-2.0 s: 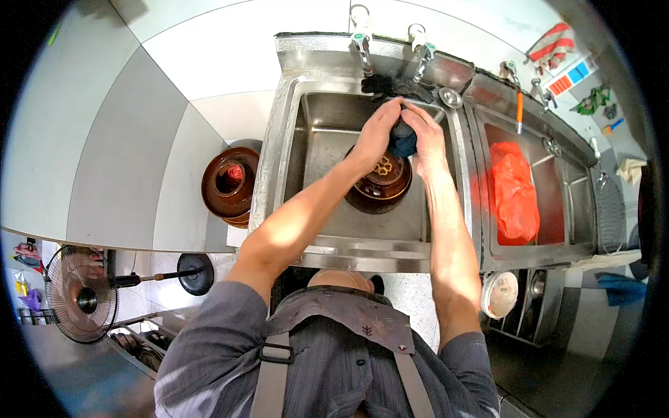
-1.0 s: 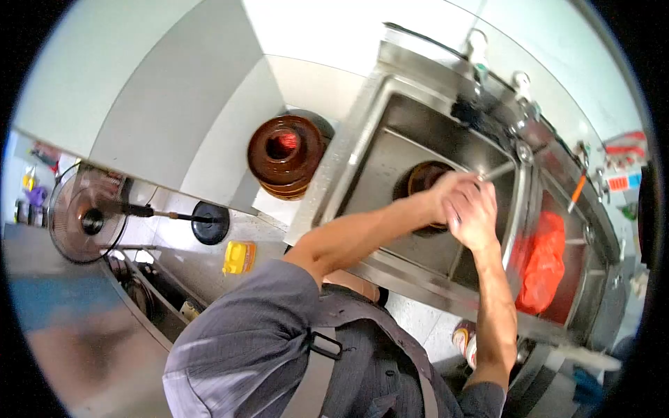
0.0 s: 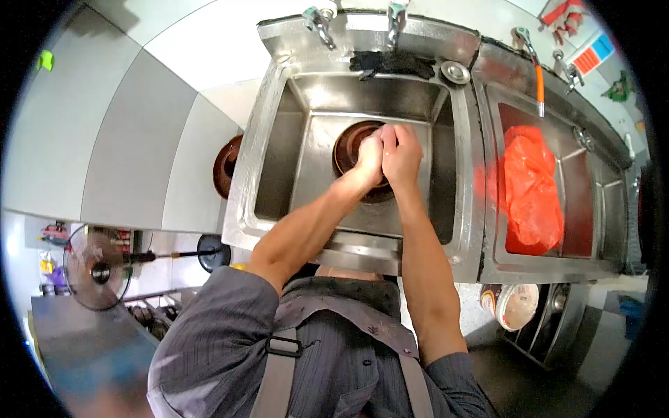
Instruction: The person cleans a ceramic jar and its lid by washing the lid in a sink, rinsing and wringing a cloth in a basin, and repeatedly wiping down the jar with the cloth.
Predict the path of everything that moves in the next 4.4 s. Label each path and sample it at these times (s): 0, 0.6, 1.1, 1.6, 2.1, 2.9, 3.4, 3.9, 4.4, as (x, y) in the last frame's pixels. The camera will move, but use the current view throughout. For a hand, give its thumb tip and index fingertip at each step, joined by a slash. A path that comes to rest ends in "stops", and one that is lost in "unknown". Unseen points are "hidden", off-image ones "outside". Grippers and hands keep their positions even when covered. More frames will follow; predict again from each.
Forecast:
blue-gray cloth: hidden (261, 169) (189, 270) (159, 293) (164, 302) (183, 235) (198, 215) (203, 204) (175, 220)
left hand: (384, 128)/(398, 133) (231, 168)/(248, 150) (169, 275)/(175, 258) (142, 296)/(144, 280) (150, 305)/(151, 291) (168, 236)/(177, 225) (183, 213)/(194, 204) (188, 198)/(196, 193) (159, 210)/(165, 210)
right hand: (382, 127)/(386, 129) (369, 243)/(378, 216) (362, 260)/(364, 225) (363, 257)/(361, 235) (362, 257)/(360, 236) (381, 227)/(387, 215) (387, 227)/(393, 221) (187, 226)/(186, 213) (178, 210)/(184, 200)

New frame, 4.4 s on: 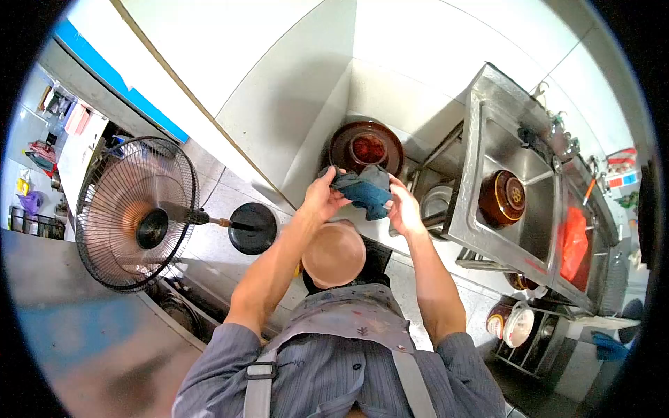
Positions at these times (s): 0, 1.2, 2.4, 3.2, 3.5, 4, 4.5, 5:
blue-gray cloth: (365, 190) (409, 130) (349, 131) (343, 167) (357, 177) (353, 174) (370, 178) (367, 179)
left hand: (331, 167)/(344, 172) (340, 114)/(344, 121) (332, 177)/(328, 172) (335, 159)/(329, 149) (334, 158)/(332, 149) (338, 162)/(337, 150) (361, 182)/(356, 178) (354, 173)/(353, 171)
right hand: (393, 183)/(385, 172) (422, 104)/(413, 100) (336, 149)/(338, 143) (355, 181)/(350, 177) (379, 180)/(375, 178) (360, 182)/(366, 178) (380, 177)/(384, 171) (374, 174)/(389, 166)

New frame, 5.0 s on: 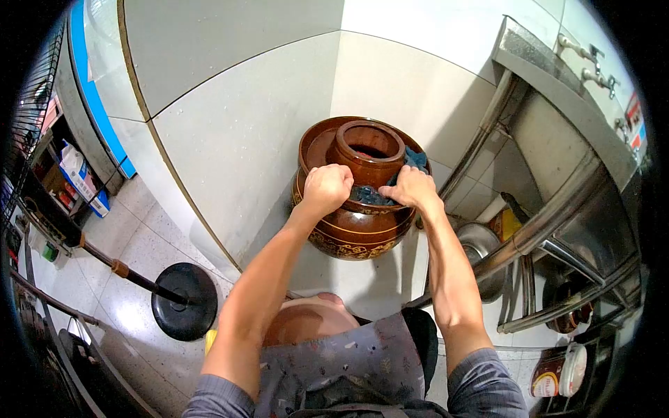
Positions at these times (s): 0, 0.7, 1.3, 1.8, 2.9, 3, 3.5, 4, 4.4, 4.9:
blue-gray cloth: (374, 194) (368, 192) (373, 188) (379, 189) (375, 178) (378, 181) (316, 320) (307, 353) (304, 351) (302, 350)
left hand: (351, 178)/(348, 177) (347, 170)/(348, 166) (371, 192)/(356, 178) (364, 189)/(354, 172) (364, 158)/(356, 155) (370, 156)/(364, 156) (298, 309)/(313, 303) (287, 338)/(304, 332) (309, 339)/(306, 337) (299, 346)/(307, 342)
right hand: (385, 186)/(409, 172) (380, 168)/(396, 174) (380, 186)/(401, 187) (395, 171)/(413, 181) (383, 177)/(383, 186) (391, 172)/(383, 183) (317, 310)/(311, 290) (305, 361)/(299, 353) (300, 352)/(299, 348) (299, 350)/(303, 348)

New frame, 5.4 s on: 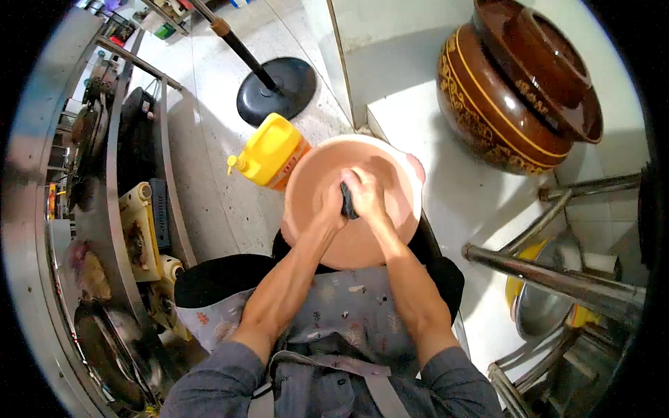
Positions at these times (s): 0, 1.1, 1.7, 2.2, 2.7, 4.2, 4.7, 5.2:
blue-gray cloth: (348, 200) (600, 98) (552, 108) (551, 134) outside (544, 77) (572, 112) (538, 85)
left hand: (342, 171)/(353, 173) (563, 62)/(575, 39) (493, 16)/outside (489, 17)/outside (492, 2)/outside (534, 35)/(540, 37) (516, 38)/(518, 28) (517, 29)/(519, 20)

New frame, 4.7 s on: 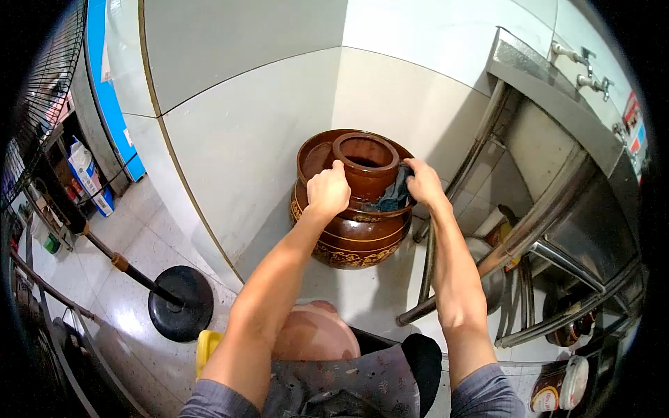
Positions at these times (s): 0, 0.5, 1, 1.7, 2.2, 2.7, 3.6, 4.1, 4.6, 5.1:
blue-gray cloth: (394, 192) (364, 203) (377, 195) (359, 190) (297, 332) (289, 346) (293, 347) (309, 348) (322, 272) (358, 187)
left hand: (336, 184)/(335, 173) (335, 178)/(334, 168) (348, 178)/(341, 183) (341, 160)/(347, 168) (276, 320)/(291, 313) (273, 337)/(282, 329) (299, 344)/(300, 343) (288, 338)/(297, 335) (263, 249)/(283, 244) (310, 126)/(297, 141)
right hand: (406, 178)/(406, 160) (371, 194)/(397, 188) (369, 201)/(399, 191) (373, 177)/(363, 183) (298, 325)/(291, 301) (287, 358)/(282, 352) (288, 341)/(293, 344) (298, 326)/(296, 336) (401, 231)/(388, 240) (434, 179)/(423, 173)

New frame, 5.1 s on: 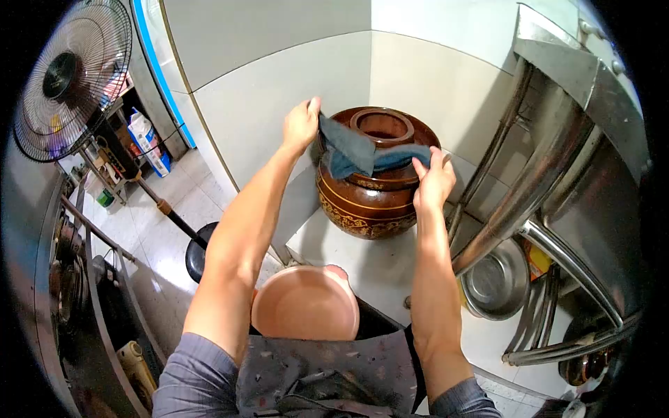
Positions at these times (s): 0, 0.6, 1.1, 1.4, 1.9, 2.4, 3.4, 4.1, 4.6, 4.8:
blue-gray cloth: (361, 153) (368, 160) (395, 168) (410, 170) (418, 172) (394, 155) (337, 120) (372, 164) (399, 157) (407, 162)
left hand: (318, 98)/(312, 111) (347, 148)/(340, 152) (340, 132)/(335, 121) (331, 140)/(319, 129) (331, 143)/(317, 129) (332, 143)/(318, 128) (322, 133)/(317, 127) (347, 140)/(340, 148) (376, 152)/(368, 162) (350, 134)/(350, 133)
right hand: (438, 151)/(430, 146) (346, 167)/(361, 162) (419, 160)/(418, 155) (425, 145)/(426, 146) (382, 105)/(392, 116) (373, 109)/(380, 117) (342, 157)/(343, 158) (402, 165)/(412, 163) (384, 163)/(404, 171) (421, 157)/(427, 158)

